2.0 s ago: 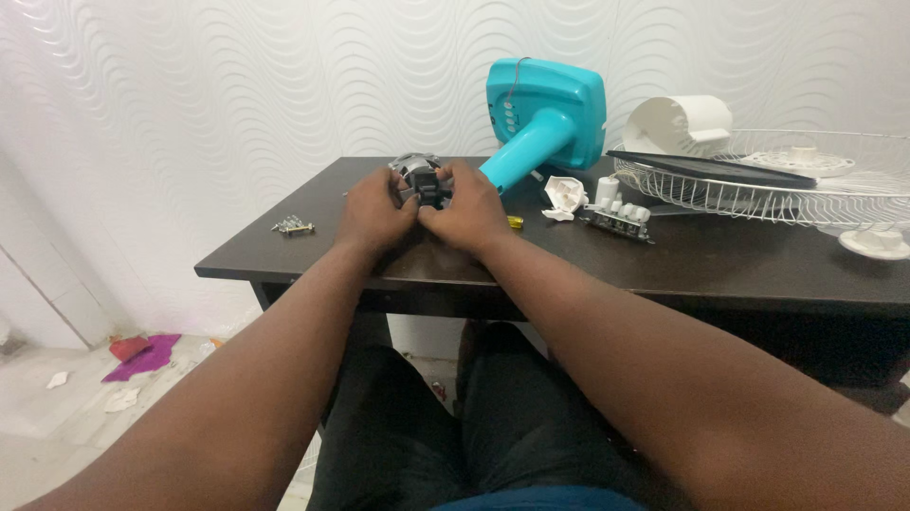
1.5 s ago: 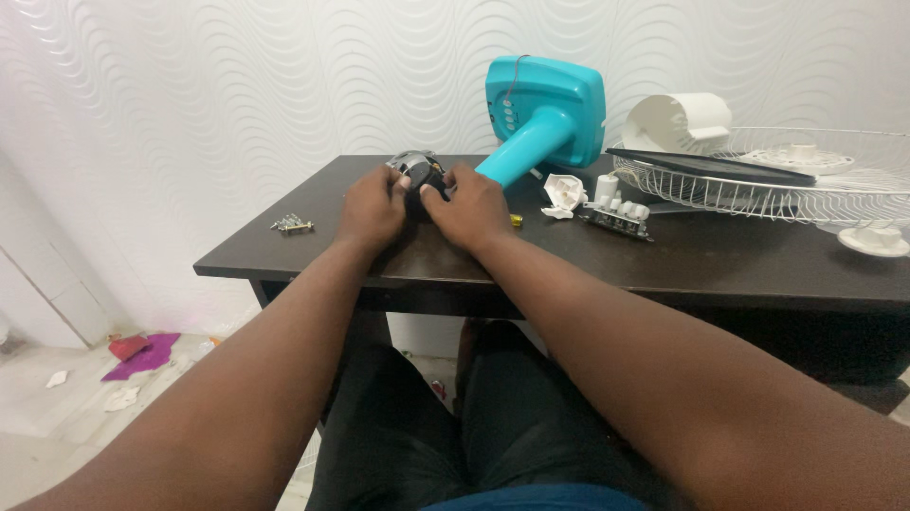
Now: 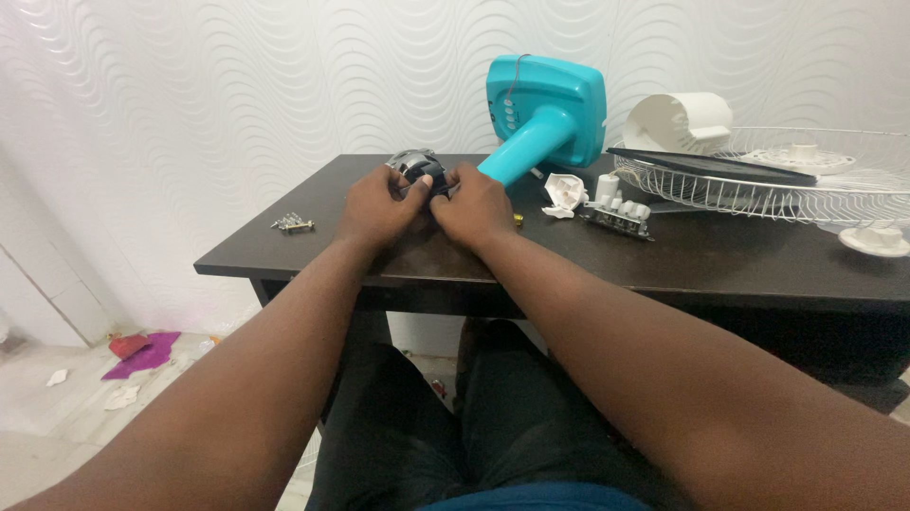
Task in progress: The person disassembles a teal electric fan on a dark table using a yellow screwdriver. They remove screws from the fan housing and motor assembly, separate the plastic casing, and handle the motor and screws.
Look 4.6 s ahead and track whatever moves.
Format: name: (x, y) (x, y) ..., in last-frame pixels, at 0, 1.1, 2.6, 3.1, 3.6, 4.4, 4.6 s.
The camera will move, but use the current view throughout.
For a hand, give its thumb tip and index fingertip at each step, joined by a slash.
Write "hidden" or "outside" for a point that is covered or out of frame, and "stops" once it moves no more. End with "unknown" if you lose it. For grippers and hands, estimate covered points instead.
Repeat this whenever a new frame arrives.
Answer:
left hand: (427, 182)/(401, 188) (323, 172)/(321, 172) (289, 222)/(277, 221) (294, 229)/(283, 208) (272, 200)/(277, 205) (290, 220)/(295, 215) (292, 219)/(295, 216)
right hand: (440, 196)/(451, 183) (423, 207)/(433, 199) stops

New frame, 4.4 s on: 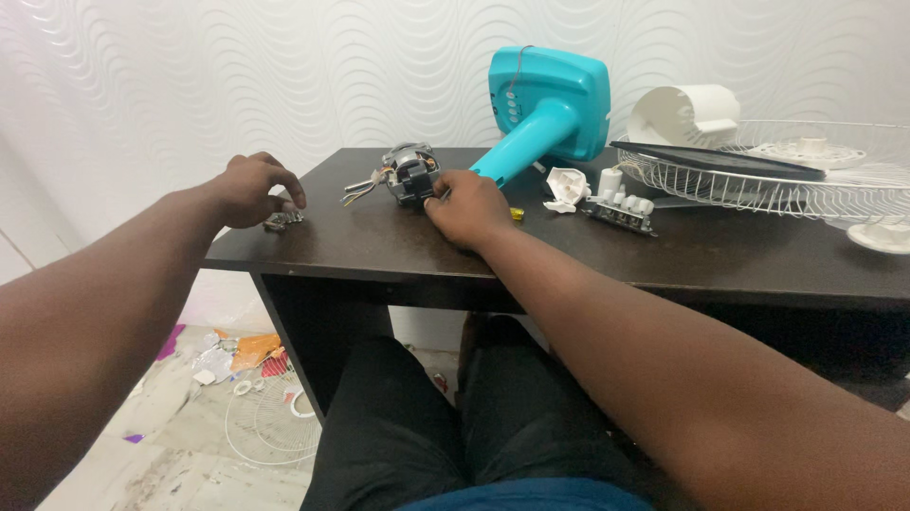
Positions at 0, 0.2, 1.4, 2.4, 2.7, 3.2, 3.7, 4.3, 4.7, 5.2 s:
small metal screw: hidden (291, 210) (310, 175) (409, 163) (423, 164) (424, 166) (443, 166) (448, 162) (450, 163) (428, 173)
left hand: (295, 215)/(299, 211) (296, 215)/(299, 212) (318, 177)/(314, 177) (407, 167)/(404, 160) (418, 171)/(412, 160) (416, 170)/(409, 157) (435, 185)/(401, 171) (436, 195)/(405, 175) (432, 191)/(403, 181) (437, 200)/(414, 187)
right hand: (428, 203)/(438, 196) (428, 203)/(438, 196) (428, 203)/(438, 197) (439, 198)/(450, 173) (426, 180)/(432, 168) (430, 179)/(440, 177) (443, 167)/(452, 165) (449, 164)/(457, 160) (450, 164)/(459, 163) (430, 181)/(439, 171)

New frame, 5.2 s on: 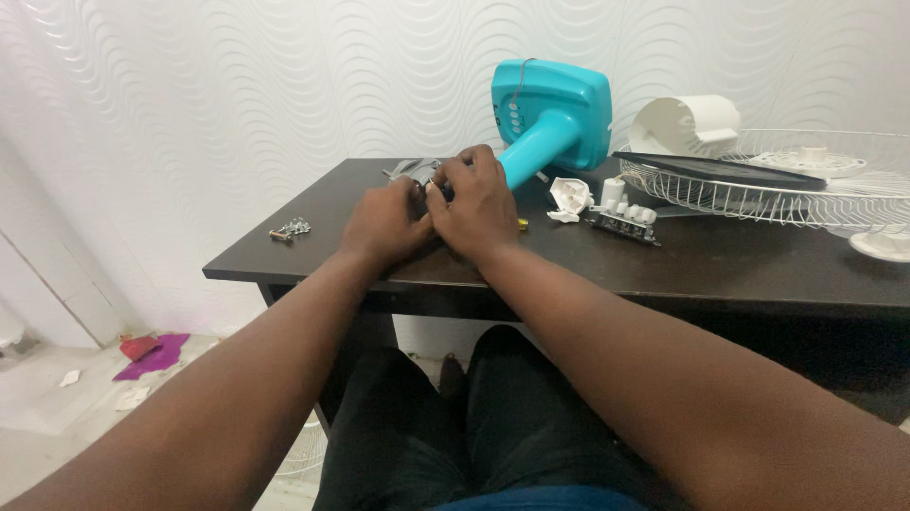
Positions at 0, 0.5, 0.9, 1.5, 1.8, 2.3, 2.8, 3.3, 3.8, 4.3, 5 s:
small metal screw: (429, 183) (433, 184) (435, 184) (439, 185) (437, 186) (438, 187) (440, 181) (441, 184) (444, 171) (466, 164) (453, 171)
left hand: (439, 210)/(415, 197) (439, 207)/(418, 200) (436, 210)/(421, 202) (440, 204)/(420, 200) (441, 206)/(421, 190) (441, 209)/(424, 190) (441, 207)/(426, 190) (439, 209)/(431, 196) (432, 204)/(423, 193) (428, 205)/(420, 196) (446, 209)/(432, 182)
right hand: (431, 191)/(440, 182) (437, 197)/(444, 184) (431, 202)/(441, 191) (443, 190)/(449, 180) (443, 190)/(452, 185) (441, 192)/(451, 187) (445, 186)/(456, 180) (441, 188)/(454, 184) (443, 178)/(454, 167) (467, 165)/(480, 160) (456, 171)/(467, 171)

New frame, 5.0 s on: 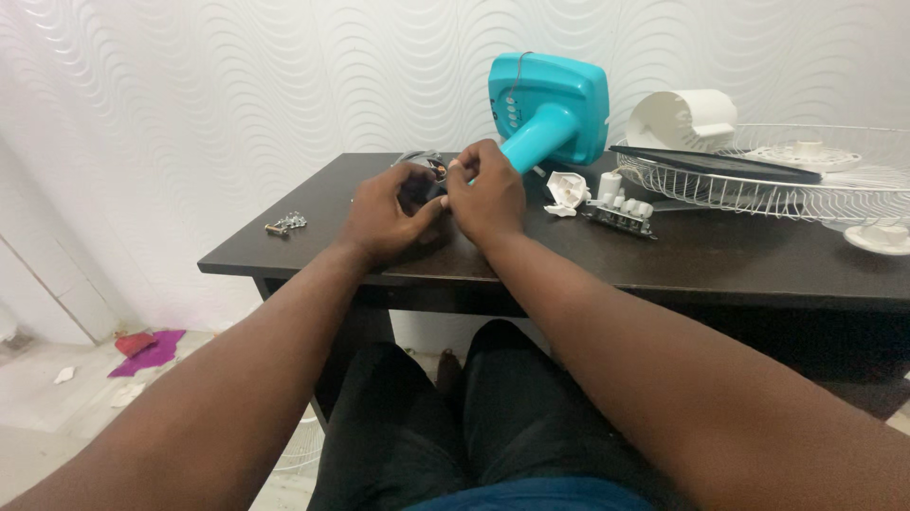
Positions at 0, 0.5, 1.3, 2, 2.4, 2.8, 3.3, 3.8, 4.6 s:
small metal screw: (451, 165) (431, 179) (437, 175) (441, 175) (439, 176) (445, 173) (441, 175) (441, 177) hidden
left hand: (444, 203)/(430, 176) (438, 201)/(422, 178) (439, 212)/(416, 181) (438, 213)/(431, 200) (437, 215)/(429, 206) (437, 212)/(429, 187) (436, 214)/(434, 176) (438, 214)/(437, 179) (432, 199)/(432, 184)
right hand: (454, 165)/(465, 165) (435, 184)/(443, 175) (439, 180)/(451, 176) (449, 180)/(453, 180) (441, 183)/(448, 176) (450, 176)/(451, 168) (444, 185)/(448, 172) (446, 183)/(453, 176) (437, 188)/(450, 176)

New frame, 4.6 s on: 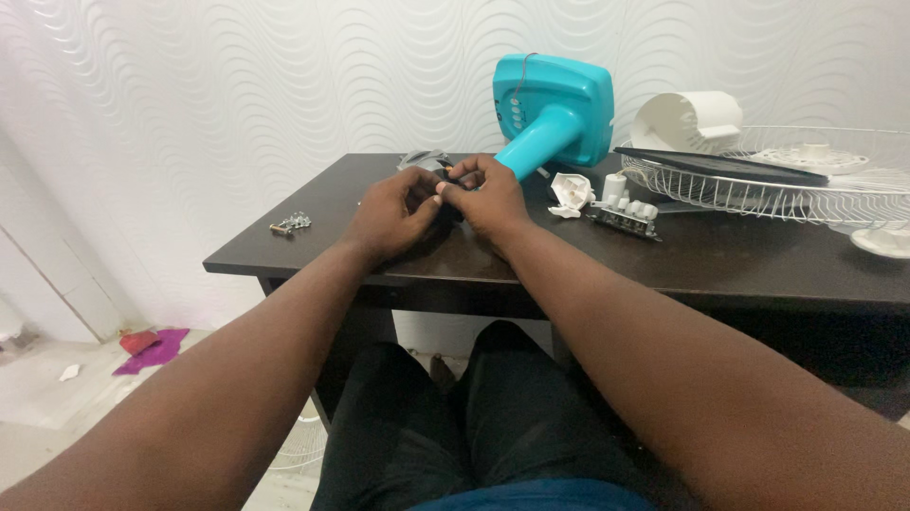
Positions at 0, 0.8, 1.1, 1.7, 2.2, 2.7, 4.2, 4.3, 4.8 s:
yellow screwdriver: (524, 218) (524, 218) (524, 218) (524, 218) (524, 218) hidden (442, 183) stops
left hand: (436, 201)/(436, 186) (432, 189)/(424, 187) (432, 189)/(424, 188) (425, 184)/(409, 183) (424, 182)/(412, 184) (425, 180)/(412, 188) (413, 179)/(397, 191) (412, 178)/(397, 190) (435, 195)/(404, 195)

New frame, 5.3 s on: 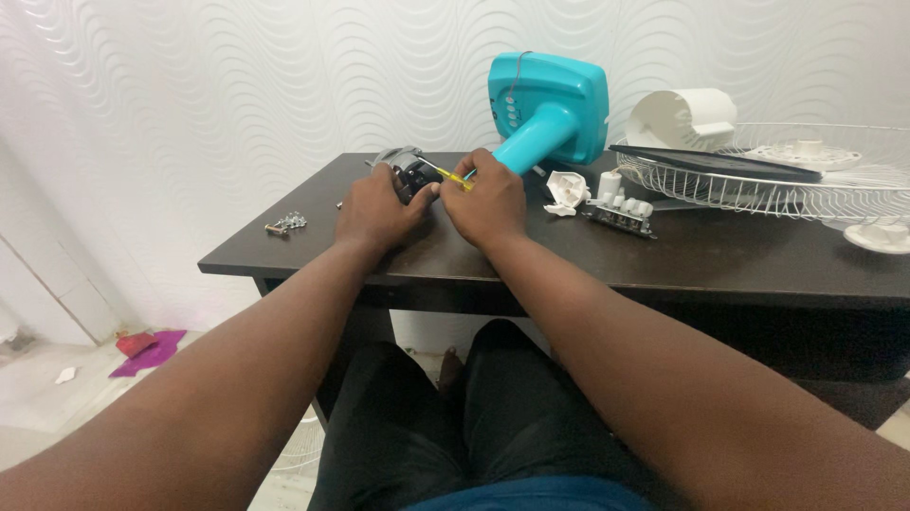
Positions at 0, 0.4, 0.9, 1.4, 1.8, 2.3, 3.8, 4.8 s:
right hand: (446, 180)/(464, 176) (436, 184)/(456, 183) (436, 191)/(449, 183) (434, 183)/(447, 184) (433, 181)/(454, 179) (431, 181)/(455, 186) (433, 165)/(460, 185) (428, 183)/(449, 168)

